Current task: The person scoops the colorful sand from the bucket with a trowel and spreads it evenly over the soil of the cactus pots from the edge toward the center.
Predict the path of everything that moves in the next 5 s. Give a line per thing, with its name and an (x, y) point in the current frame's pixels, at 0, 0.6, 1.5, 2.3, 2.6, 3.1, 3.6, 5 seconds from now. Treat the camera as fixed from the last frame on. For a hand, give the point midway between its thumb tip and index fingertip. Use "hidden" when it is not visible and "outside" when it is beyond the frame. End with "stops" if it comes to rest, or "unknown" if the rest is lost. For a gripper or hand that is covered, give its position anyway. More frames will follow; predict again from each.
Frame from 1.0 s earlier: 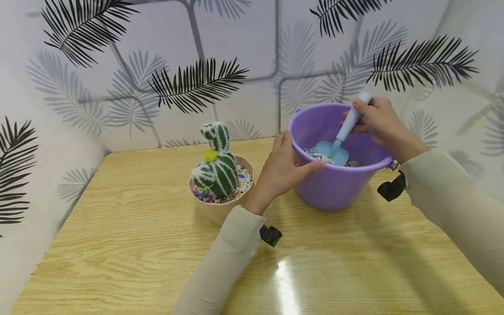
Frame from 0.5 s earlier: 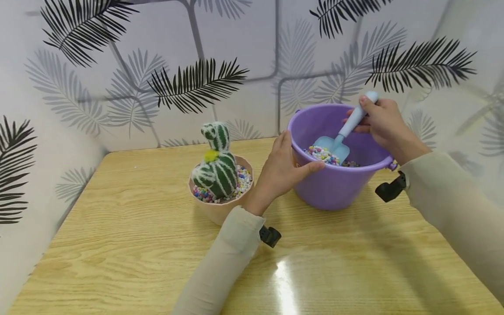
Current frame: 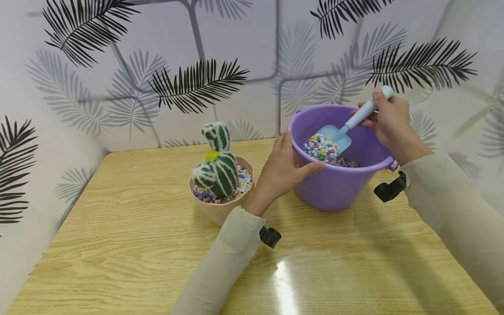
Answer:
light blue trowel: (346, 128) (344, 126) (346, 119) (346, 120) (341, 121) (328, 126) (316, 130) (298, 135)
left hand: (304, 146) (304, 146) (293, 157) (283, 171) (278, 179) (268, 194) (251, 204) (206, 183)
right hand: (364, 97) (362, 100) (372, 92) (376, 97) (371, 99) (357, 104) (346, 107) (326, 110)

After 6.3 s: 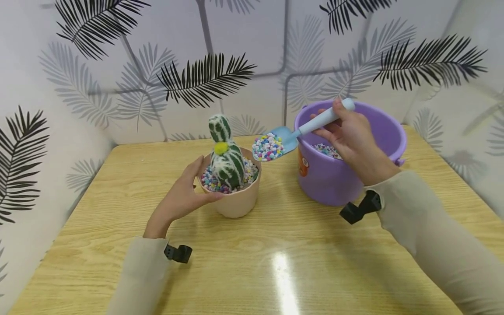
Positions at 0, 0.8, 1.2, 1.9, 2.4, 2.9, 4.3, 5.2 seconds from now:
light blue trowel: (302, 130) (296, 132) (295, 131) (289, 134) (283, 134) (283, 126) (306, 114) (368, 112)
right hand: (329, 105) (322, 106) (320, 106) (308, 106) (296, 103) (294, 95) (326, 82) (388, 82)

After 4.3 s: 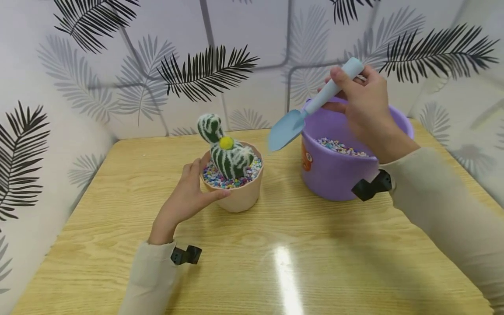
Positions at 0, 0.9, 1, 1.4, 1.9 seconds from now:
light blue trowel: (310, 108) (373, 106) (374, 110) (368, 122) (369, 126)
right hand: (330, 75) (395, 75) (391, 80) (378, 95) (372, 101)

